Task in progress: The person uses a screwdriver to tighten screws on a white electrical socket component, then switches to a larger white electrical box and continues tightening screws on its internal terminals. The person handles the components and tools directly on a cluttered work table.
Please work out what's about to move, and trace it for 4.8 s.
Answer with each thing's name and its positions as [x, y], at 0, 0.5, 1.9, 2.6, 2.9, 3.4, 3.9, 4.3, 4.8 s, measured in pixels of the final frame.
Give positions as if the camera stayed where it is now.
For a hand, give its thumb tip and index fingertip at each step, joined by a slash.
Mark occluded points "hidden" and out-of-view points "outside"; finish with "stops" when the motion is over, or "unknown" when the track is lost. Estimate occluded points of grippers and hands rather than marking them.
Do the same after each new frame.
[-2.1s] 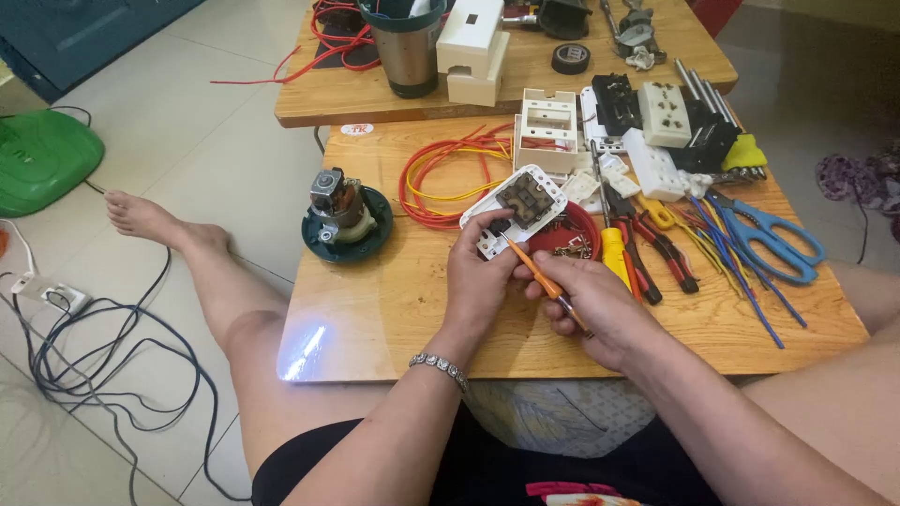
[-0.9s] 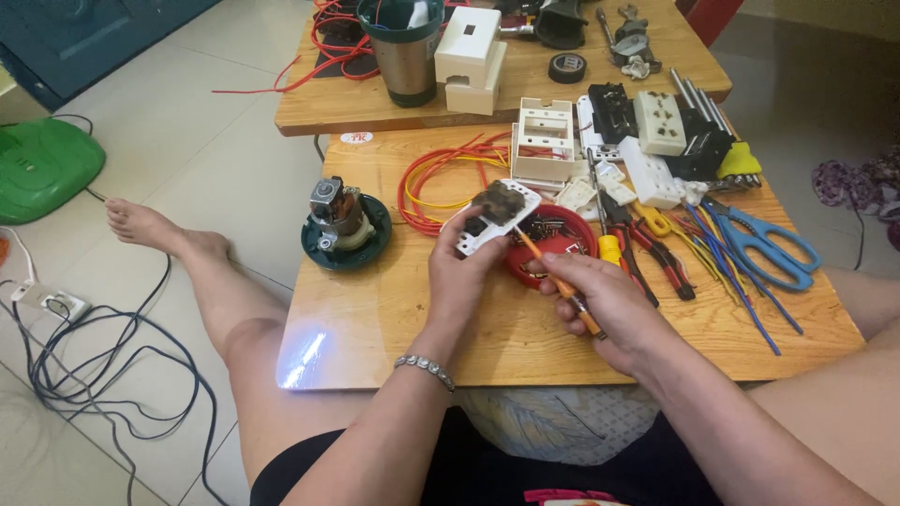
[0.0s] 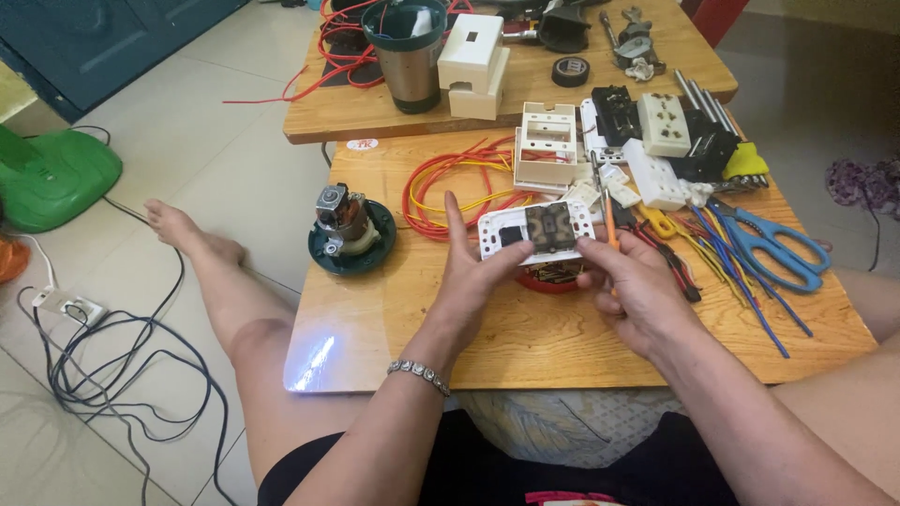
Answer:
white electrical socket plate: [536, 229] [471, 223] [479, 222] [481, 221] [484, 228] [476, 221] [472, 223] [475, 223] [479, 219]
orange screwdriver: [612, 236] [611, 238] [616, 253] [605, 226] [608, 236] [591, 244] [588, 249] [604, 239] [591, 238]
left hand: [536, 250]/[449, 195] [475, 224]/[431, 212] [484, 240]/[454, 215] [496, 236]/[460, 215] [473, 219]/[450, 214] [482, 226]/[459, 213] [483, 232]/[446, 206] [476, 228]/[449, 208] [483, 231]/[455, 213]
right hand: [580, 238]/[587, 236] [603, 255]/[605, 234] [627, 264]/[621, 248] [610, 236]/[609, 228] [600, 245]/[602, 232] [588, 259]/[584, 238] [584, 265]/[576, 241] [587, 253]/[597, 241] [581, 254]/[586, 241]

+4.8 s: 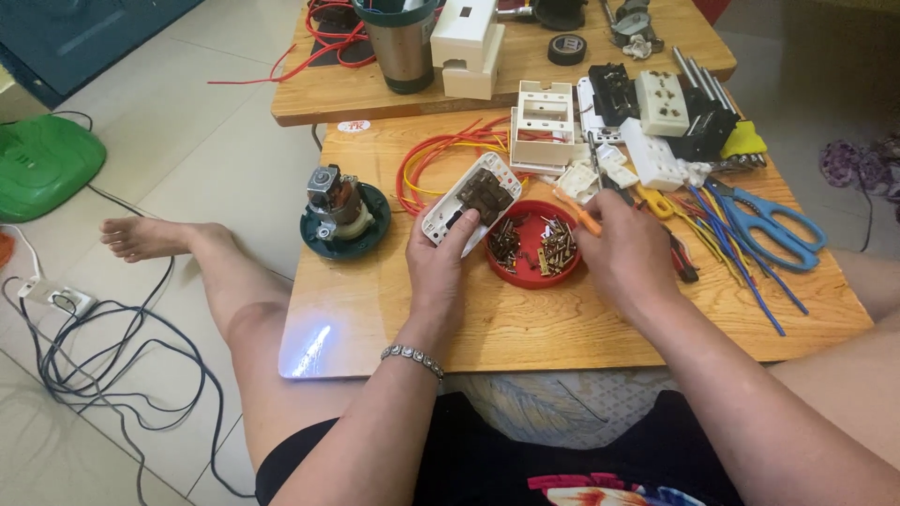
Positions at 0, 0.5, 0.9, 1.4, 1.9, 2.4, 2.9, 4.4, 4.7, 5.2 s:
white electrical socket plate: [472, 201] [471, 201] [472, 201] [474, 202] [472, 201] [471, 201] [479, 196] [511, 198] stops
orange screwdriver: [586, 219] [578, 259] [572, 253] [583, 264] [572, 240] [576, 241] [595, 224] [563, 236] stops
left hand: [477, 213]/[449, 195] [476, 213]/[444, 196] [479, 213]/[447, 195] [479, 213]/[449, 196] [480, 212]/[448, 196] [479, 213]/[447, 198] [496, 213]/[463, 189] [521, 232]/[517, 181] stops
right hand: [577, 236]/[582, 222] [595, 269]/[579, 261] [581, 260]/[568, 251] [595, 268]/[583, 261] [580, 244]/[570, 236] [583, 247]/[570, 239] [610, 222]/[597, 213] [566, 228]/[551, 246] [562, 243]/[557, 228] [564, 246]/[561, 236]

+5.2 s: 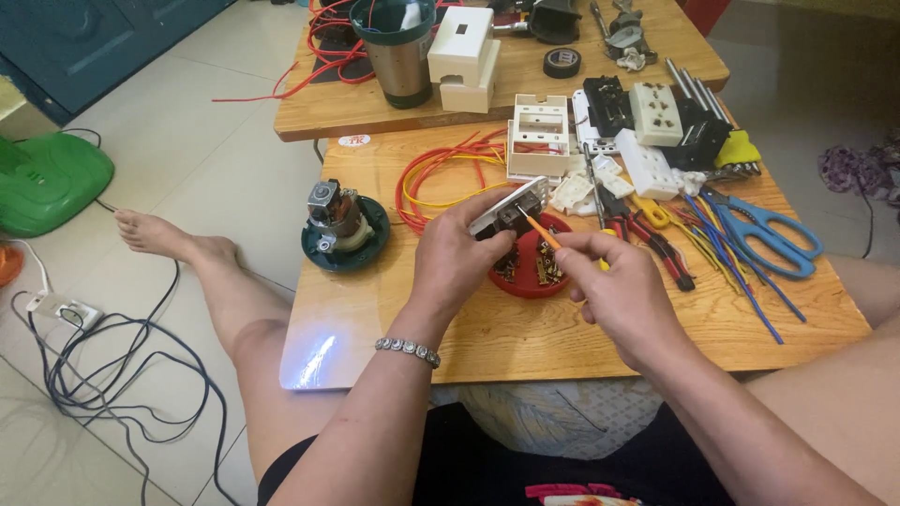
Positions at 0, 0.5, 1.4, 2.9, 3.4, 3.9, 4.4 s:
white electrical socket plate: [508, 209] [514, 213] [519, 223] [481, 200] [509, 196] [513, 196] [517, 196]
orange screwdriver: [558, 247] [562, 254] [565, 262] [577, 233] [556, 238] [559, 250] [561, 248]
left hand: [513, 243]/[511, 196] [509, 245]/[518, 198] [501, 250]/[521, 208] [498, 208]/[473, 176] [521, 231]/[508, 189] [522, 230]/[515, 189] [523, 228]/[520, 189]
right hand: [560, 259]/[557, 248] [552, 271]/[557, 250] [570, 276]/[559, 260] [580, 249]/[574, 234] [565, 245]/[551, 235] [564, 237]/[563, 250] [564, 242]/[548, 258]

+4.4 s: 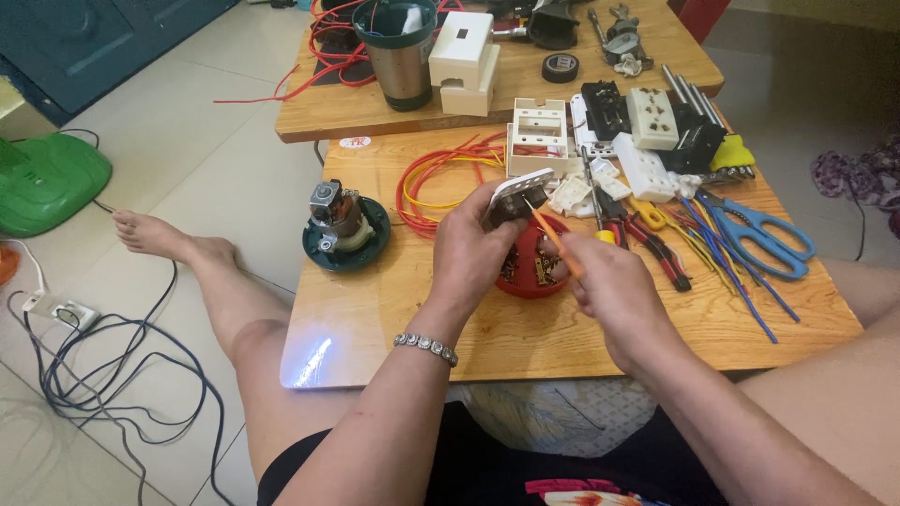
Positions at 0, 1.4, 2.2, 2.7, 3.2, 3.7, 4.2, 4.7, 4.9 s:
white electrical socket plate: [517, 197] [514, 199] [521, 220] [523, 225] [515, 198] stops
orange screwdriver: [561, 247] [559, 261] [570, 257] [575, 259] [565, 241] [568, 264] [568, 263] [569, 267] [569, 259]
left hand: [524, 228]/[520, 190] [516, 228]/[515, 184] [508, 242]/[525, 207] [507, 241]/[527, 209] [515, 226]/[515, 187] [519, 225]/[517, 182] stops
right hand: [564, 241]/[548, 257] [547, 256]/[546, 238] [571, 271]/[568, 246] [577, 274]/[571, 250] [570, 251]/[560, 235] [564, 244]/[551, 250] [566, 244]/[554, 247] [557, 250]/[552, 242] [553, 254]/[550, 243]

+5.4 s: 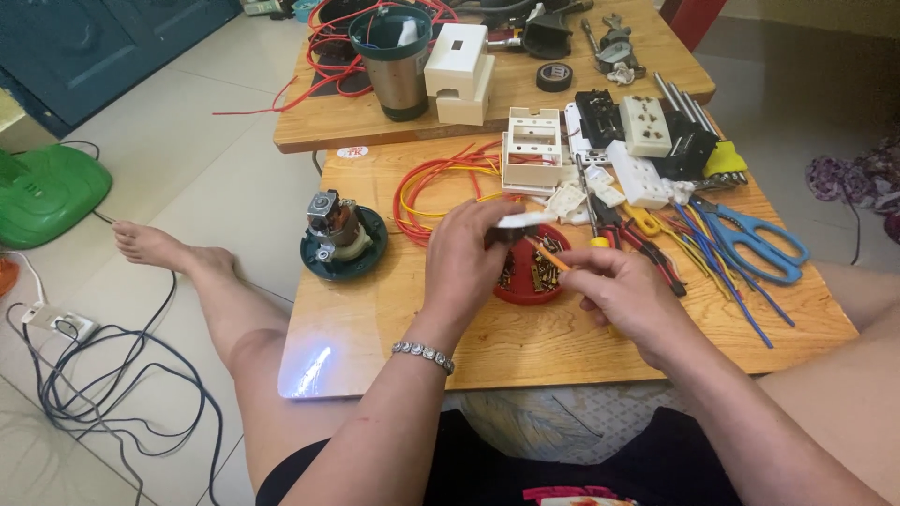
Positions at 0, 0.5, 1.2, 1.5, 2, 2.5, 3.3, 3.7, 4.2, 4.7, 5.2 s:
white electrical socket plate: [520, 225] [525, 235] [483, 191] [484, 202] [510, 208] [513, 209] stops
orange screwdriver: [565, 267] [577, 267] [576, 276] [576, 248] [556, 247] [558, 254] stops
left hand: [507, 239]/[524, 210] [506, 248]/[531, 219] [498, 215]/[482, 176] [500, 216]/[474, 182] [522, 235]/[505, 196] [522, 236]/[510, 194] [525, 237]/[513, 193] [526, 239]/[513, 199] [531, 235]/[517, 193] stops
right hand: [560, 283]/[560, 261] [583, 283]/[577, 268] [588, 294]/[580, 277] [583, 254]/[574, 244] [560, 254]/[552, 237] [558, 249]/[547, 246] [544, 259]/[543, 244] [545, 257]/[544, 251] [552, 254]/[545, 248] [543, 267]/[549, 242] [543, 270]/[554, 245]

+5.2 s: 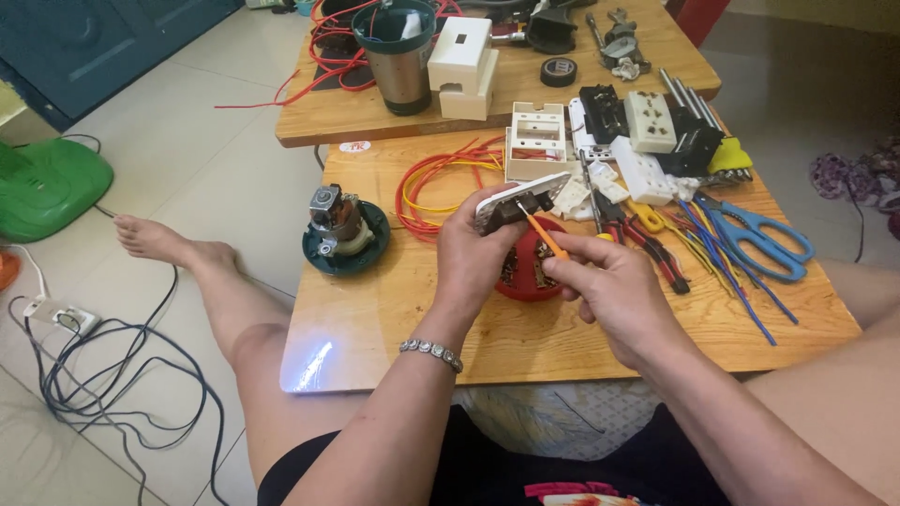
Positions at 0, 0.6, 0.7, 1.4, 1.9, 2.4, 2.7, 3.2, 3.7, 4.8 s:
white electrical socket plate: [520, 201] [520, 216] [520, 222] [531, 227] [528, 229] [520, 222] [519, 211] [520, 205] [524, 207] [534, 228]
orange screwdriver: [557, 252] [561, 258] [564, 260] [576, 262] [579, 261] [579, 256] [568, 255] [570, 268] [569, 271] [575, 266]
left hand: [529, 230]/[516, 187] [518, 245]/[519, 206] [516, 248]/[519, 209] [518, 248]/[530, 211] [518, 249]/[531, 212] [519, 243]/[523, 207] [525, 241]/[515, 200] [527, 237]/[517, 193] [526, 235]/[522, 193] [518, 248]/[536, 219]
right hand: [546, 266]/[557, 241] [566, 276]/[560, 247] [569, 285]/[570, 252] [576, 286]/[567, 257] [575, 283]/[566, 255] [579, 282]/[571, 250] [564, 270]/[563, 239] [571, 247]/[553, 251] [556, 269]/[553, 251] [576, 285]/[572, 265]

